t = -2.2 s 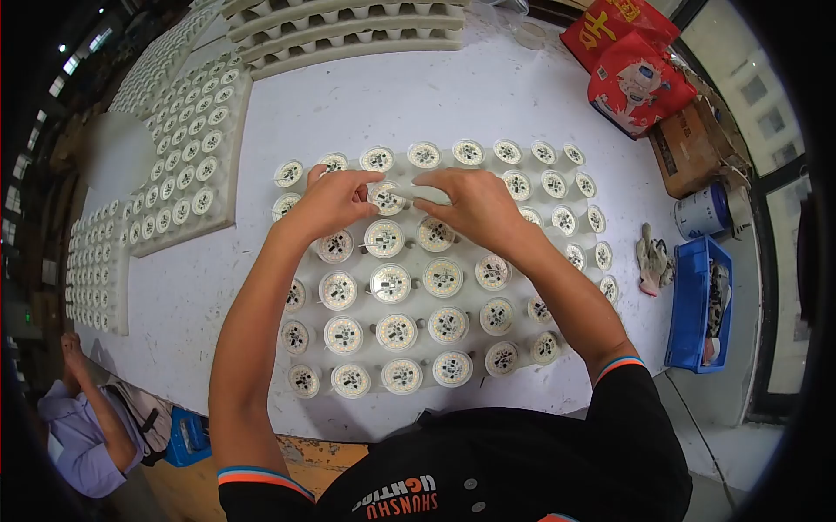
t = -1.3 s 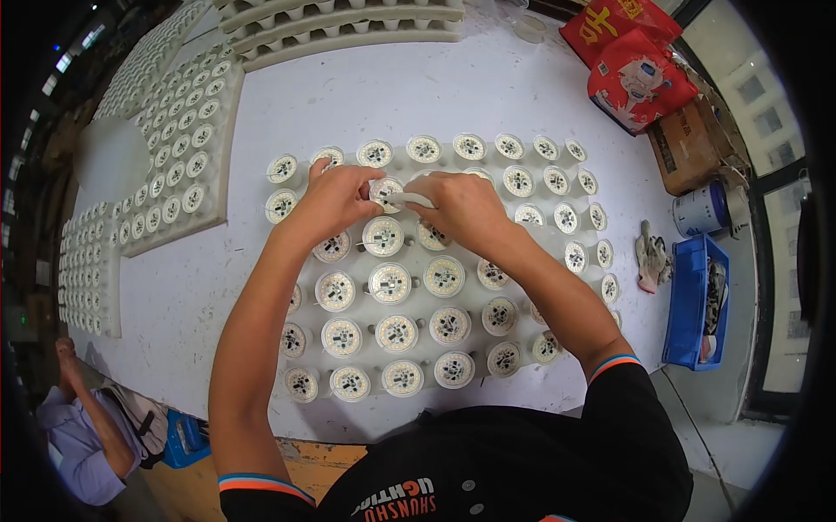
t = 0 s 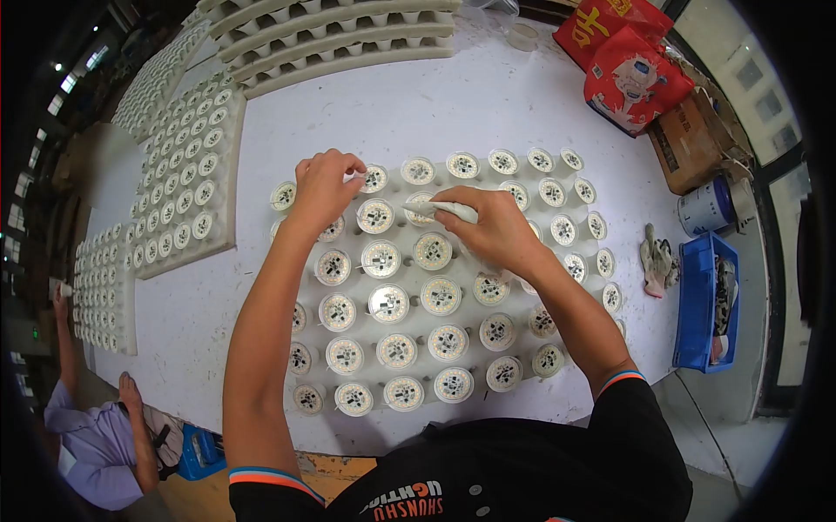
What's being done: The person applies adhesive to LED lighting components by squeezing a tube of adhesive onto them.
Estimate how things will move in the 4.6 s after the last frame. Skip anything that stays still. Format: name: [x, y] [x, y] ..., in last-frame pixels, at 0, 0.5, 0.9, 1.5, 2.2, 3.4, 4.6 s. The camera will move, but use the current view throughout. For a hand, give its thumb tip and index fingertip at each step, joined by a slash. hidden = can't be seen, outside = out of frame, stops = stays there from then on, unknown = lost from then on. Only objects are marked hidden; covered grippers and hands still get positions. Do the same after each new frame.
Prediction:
white adhesive tube: [457, 210] [465, 207] [435, 180] [405, 176] [403, 178] [517, 390] [425, 408]
left hand: [358, 181]/[357, 177] [355, 189]/[349, 186] [365, 193]/[354, 176] [366, 197]/[358, 171] [365, 198]/[359, 171] [357, 426]/[351, 420] [349, 394]/[340, 391]
right hand: [441, 220]/[439, 203] [449, 213]/[445, 196] [417, 188]/[416, 173] [397, 183]/[396, 173] [398, 184]/[403, 178] [498, 408]/[494, 379] [416, 418]/[403, 404]

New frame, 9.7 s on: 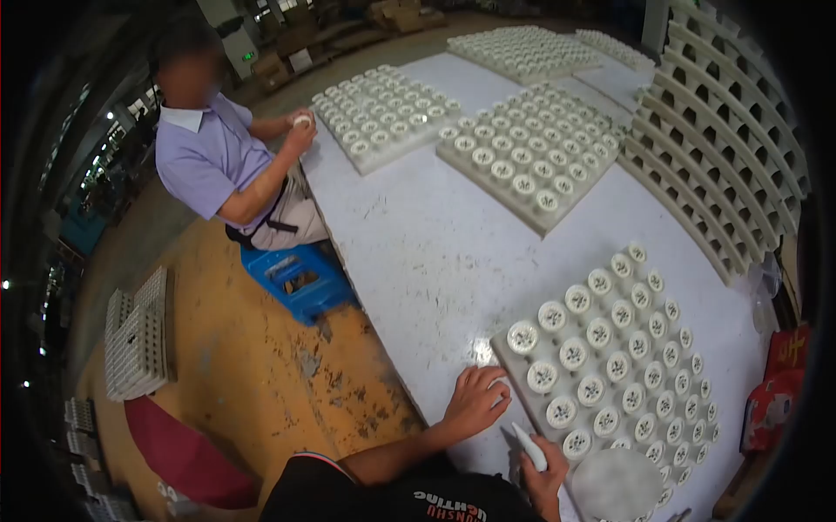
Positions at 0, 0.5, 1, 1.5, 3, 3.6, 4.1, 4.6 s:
white adhesive tube: [534, 453] [535, 452] [535, 454] [535, 455] [591, 497] [599, 487] [605, 486] [601, 479]
left hand: [507, 398]/[503, 392] [507, 399]/[503, 395] [507, 400]/[503, 395] [507, 400]/[504, 395] [561, 444]/[577, 436] [583, 438]/[590, 432] [580, 422]/[589, 418] [557, 445]/[600, 433]
right hand: [520, 457]/[532, 439] [521, 457]/[534, 437] [520, 457]/[534, 438] [519, 459]/[533, 440] [578, 498]/[598, 482] [586, 487]/[604, 472] [589, 489]/[612, 470] [590, 480]/[610, 461]

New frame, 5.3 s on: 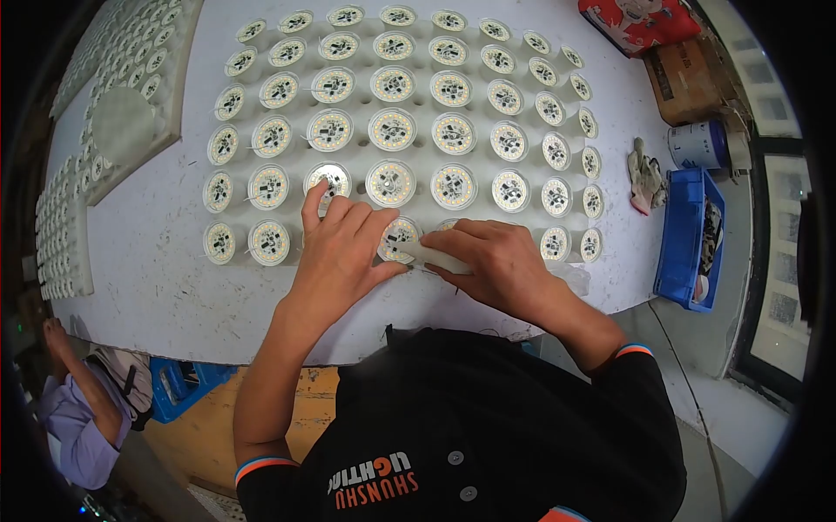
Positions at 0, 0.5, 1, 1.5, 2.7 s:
white adhesive tube: [445, 260] [444, 260] [442, 262] [493, 237] [498, 220]
right hand: [437, 267]/[429, 241] [436, 268]/[432, 249] [438, 266]/[431, 247] [472, 245]/[466, 219] [483, 237]/[478, 210]

